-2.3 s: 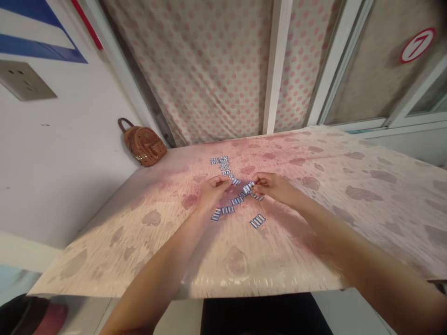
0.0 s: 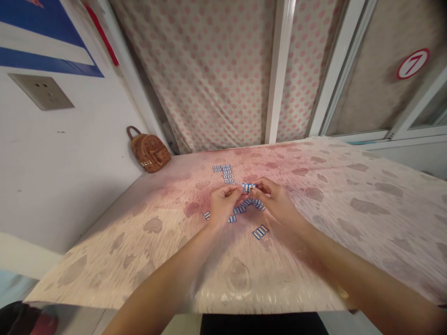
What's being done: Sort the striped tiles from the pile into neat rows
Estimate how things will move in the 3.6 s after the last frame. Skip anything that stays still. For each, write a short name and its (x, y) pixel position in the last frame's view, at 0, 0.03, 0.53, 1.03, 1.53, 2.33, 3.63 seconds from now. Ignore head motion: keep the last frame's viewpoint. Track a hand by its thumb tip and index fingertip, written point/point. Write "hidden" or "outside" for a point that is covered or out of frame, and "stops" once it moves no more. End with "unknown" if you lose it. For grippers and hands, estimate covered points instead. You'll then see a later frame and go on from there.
blue-and-white striped tile: (247, 188) (247, 188) (245, 186) (238, 185) (243, 188) (249, 193) (250, 190)
blue-and-white striped tile: (261, 233) (261, 233) (261, 233) (256, 210) (251, 190) stops
left hand: (244, 187)/(245, 189) (244, 188)/(245, 189) (240, 188)/(240, 189) (233, 184)/(233, 186) (239, 188)/(240, 188) (246, 191)/(247, 192) (245, 190)/(245, 191)
right hand: (253, 189)/(250, 188) (254, 189)/(251, 189) (254, 201)/(257, 202) unknown

